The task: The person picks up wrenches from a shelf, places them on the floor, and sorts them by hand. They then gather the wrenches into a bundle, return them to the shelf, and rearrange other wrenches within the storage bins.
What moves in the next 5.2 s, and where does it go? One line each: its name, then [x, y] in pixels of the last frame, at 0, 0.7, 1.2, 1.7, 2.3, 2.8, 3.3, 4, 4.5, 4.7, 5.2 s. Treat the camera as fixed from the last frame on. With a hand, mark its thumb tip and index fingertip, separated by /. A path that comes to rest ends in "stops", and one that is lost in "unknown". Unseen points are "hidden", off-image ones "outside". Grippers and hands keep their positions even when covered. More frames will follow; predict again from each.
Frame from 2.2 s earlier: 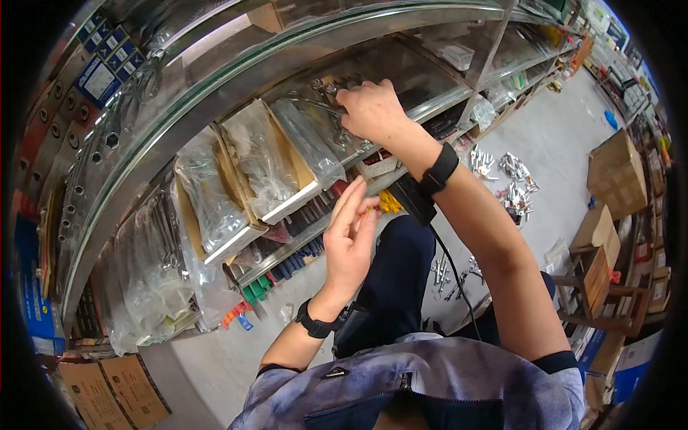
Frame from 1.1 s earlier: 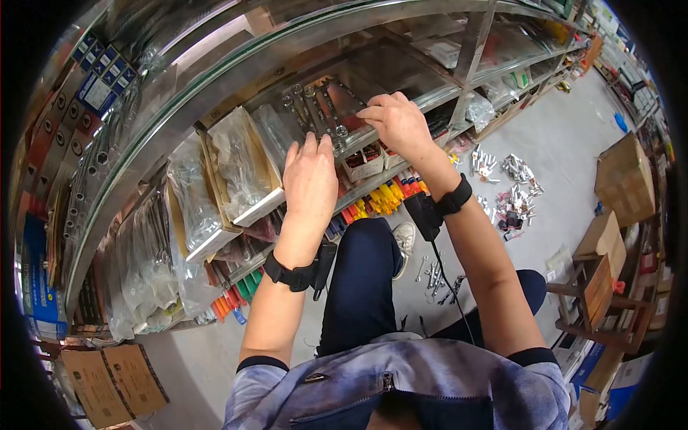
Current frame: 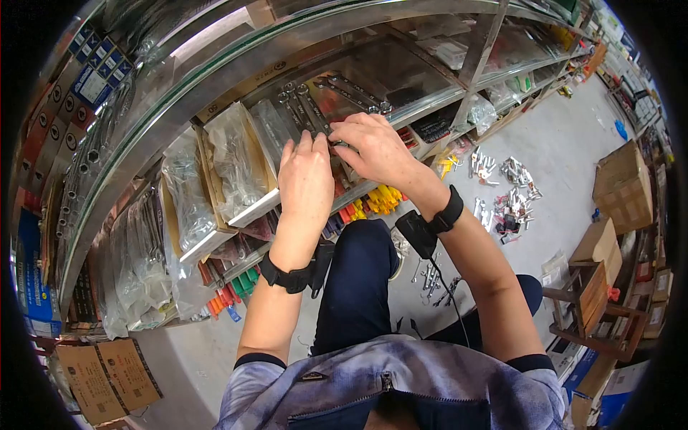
large chrome combination wrench: [362, 92] [362, 92] [362, 92] [362, 92] [353, 92] [337, 102] [344, 113] hidden hidden hidden hidden
large chrome combination wrench: [347, 96] [347, 96] [347, 96] [347, 96] [338, 95] [327, 110] [332, 116] hidden hidden hidden hidden
left hand: [317, 158]/[323, 134] [321, 159]/[315, 138] [325, 162]/[321, 142] [316, 166]/[313, 132] [363, 188]/[364, 160] [364, 208]/[369, 185] [373, 221]/[381, 201] [432, 230]/[437, 224] [407, 243]/[412, 236] [458, 275]/[466, 266] [457, 290]/[458, 281]
right hand: [342, 151]/[339, 138] [305, 98]/[290, 94] [335, 133]/[336, 130] [335, 136]/[323, 119] [363, 118]/[365, 107] [355, 134]/[358, 120] [385, 139]/[382, 125] unknown

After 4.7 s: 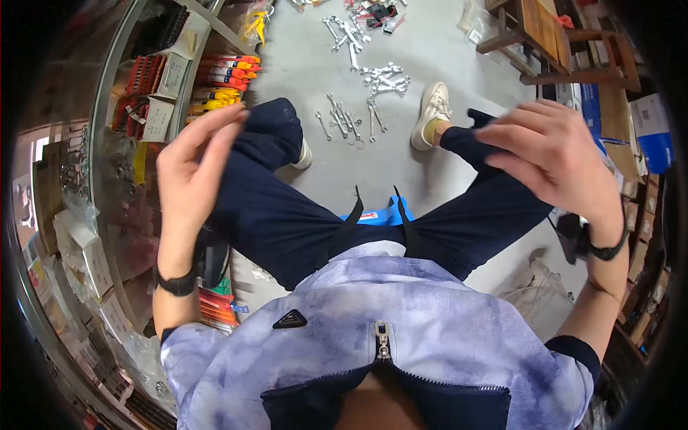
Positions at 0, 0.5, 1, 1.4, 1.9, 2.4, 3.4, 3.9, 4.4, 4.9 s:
bundle of small chrome wrenches: hidden hidden hidden hidden hidden hidden [316, 125] [336, 103] [363, 131] [360, 135]
small chrome combination wrench: hidden hidden hidden [341, 111] [341, 111] [341, 111] [341, 114] [375, 112] [373, 134] [364, 134]
left hand: [228, 129]/[237, 106] [322, 122]/[323, 110] [336, 105]/[340, 103] [337, 129]/[339, 132] [330, 133]/[333, 135] [347, 134]/[352, 125] [303, 112]/[323, 109] [337, 82]/[356, 86] [374, 104]/[392, 120] [365, 108]/[382, 124]
right hand: [503, 163]/[498, 138] [374, 122]/[372, 122] [336, 166]/[337, 167] [369, 141]/[371, 142] [357, 134]/[363, 134] [356, 136]/[362, 137] [345, 124]/[354, 125] [395, 104]/[397, 110] [391, 103]/[394, 114] [380, 107]/[383, 118]

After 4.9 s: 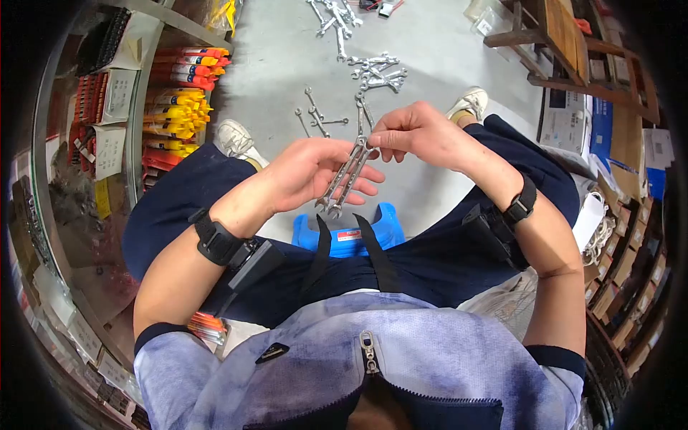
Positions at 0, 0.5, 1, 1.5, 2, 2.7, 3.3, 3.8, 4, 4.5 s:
bundle of small chrome wrenches: [347, 177] [279, 108] [267, 127] [267, 136] [275, 148] [336, 201] [257, 112] [295, 167] [293, 160] [291, 146]
small chrome combination wrench: [331, 123] [331, 123] [330, 121] [332, 122] [353, 136] [340, 198] hidden hidden hidden hidden
left hand: [355, 144]/[377, 161] [281, 78]/[302, 80] [267, 103]/[277, 100] [267, 114]/[280, 111] [276, 125]/[288, 127] [341, 174]/[364, 180] [257, 80]/[275, 73] [294, 152]/[298, 154] [291, 146]/[295, 146] [290, 132]/[295, 131]
right hand: [375, 139]/[378, 150] [375, 120]/[377, 128] [350, 124]/[349, 118] [351, 122]/[349, 120] [351, 128]/[349, 123] [357, 166]/[353, 158] [344, 104]/[341, 101] [340, 150]/[343, 149] [332, 143]/[337, 141] [339, 130]/[340, 127]

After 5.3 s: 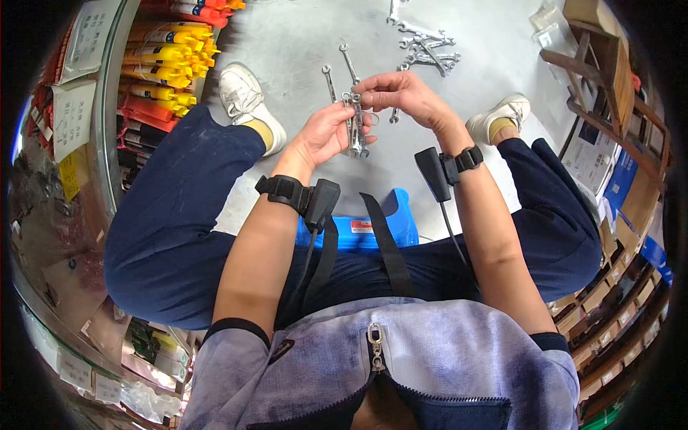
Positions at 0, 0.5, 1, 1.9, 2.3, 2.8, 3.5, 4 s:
bundle of small chrome wrenches: [354, 126] [351, 129] [331, 123] [317, 110] [349, 128] [307, 128] [301, 124] [328, 122]
small chrome combination wrench: [349, 64] [349, 64] [349, 64] [370, 97] [358, 129] hidden hidden hidden
small chrome combination wrench: [330, 84] [330, 84] [330, 84] [330, 84] [330, 84] [330, 84] [329, 97] [352, 137]
left hand: [353, 107]/[368, 105] [353, 105]/[373, 108] [333, 106]/[341, 107] [322, 90]/[328, 92] [360, 112]/[369, 114] [311, 115]/[315, 112] [303, 113]/[303, 107] [341, 109]/[343, 109]
right hand: [367, 98]/[360, 93] [364, 95]/[359, 96] [362, 84]/[367, 86] [391, 91]/[390, 87] [366, 102]/[364, 104] [339, 109]/[351, 106] [344, 112]/[349, 109] [372, 124]/[373, 121]

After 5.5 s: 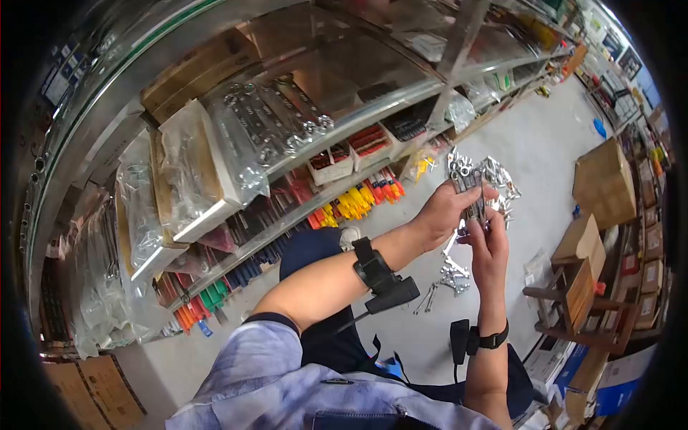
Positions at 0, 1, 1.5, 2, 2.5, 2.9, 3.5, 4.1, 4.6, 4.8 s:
bundle of small chrome wrenches: [470, 196] [402, 138] [411, 142] [380, 113] [327, 53] [314, 65] [296, 68] [293, 72] hidden hidden
left hand: [480, 189]/[490, 191] [397, 114]/[410, 114] [412, 115]/[432, 124] [369, 94]/[396, 91] [376, 118]/[396, 117] [362, 121]/[383, 120] [369, 129]/[383, 126] [333, 121]/[359, 113] [339, 126]/[363, 115] [342, 127]/[364, 116]
right hand: [474, 221]/[471, 216] [428, 130]/[406, 147] [422, 149]/[413, 159] [386, 116]/[384, 135] [321, 56]/[331, 67] [313, 69]/[324, 78] [284, 59]/[284, 70] [288, 67]/[286, 79] [270, 60]/[279, 65] [272, 55]/[284, 51]

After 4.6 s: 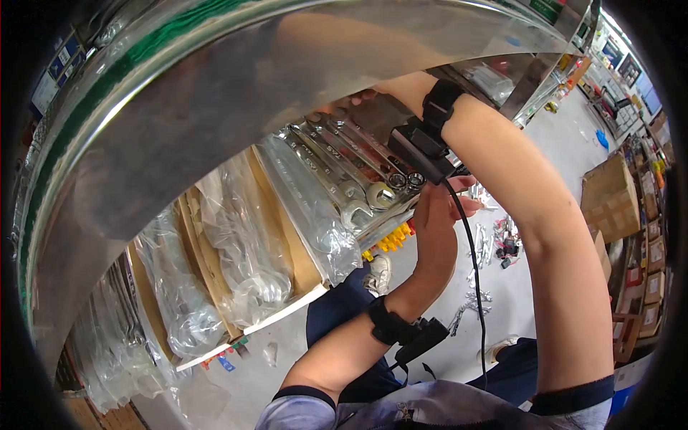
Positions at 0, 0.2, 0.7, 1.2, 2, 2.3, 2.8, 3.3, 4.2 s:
left hand: [437, 182]/[453, 167] [439, 184]/[453, 168] [440, 183]/[455, 169] [438, 181]/[457, 171] [445, 183]/[458, 171] [441, 182]/[459, 175] [442, 185]/[461, 177] [467, 200]/[469, 182] [334, 100]/[344, 80]
right hand: [323, 77]/[331, 84] [329, 72]/[339, 69] [329, 88]/[347, 75] [330, 72]/[334, 68] [330, 86]/[330, 73] [346, 64]/[343, 65] [352, 96]/[360, 83] [366, 77]/[356, 64] [365, 87]/[359, 77]

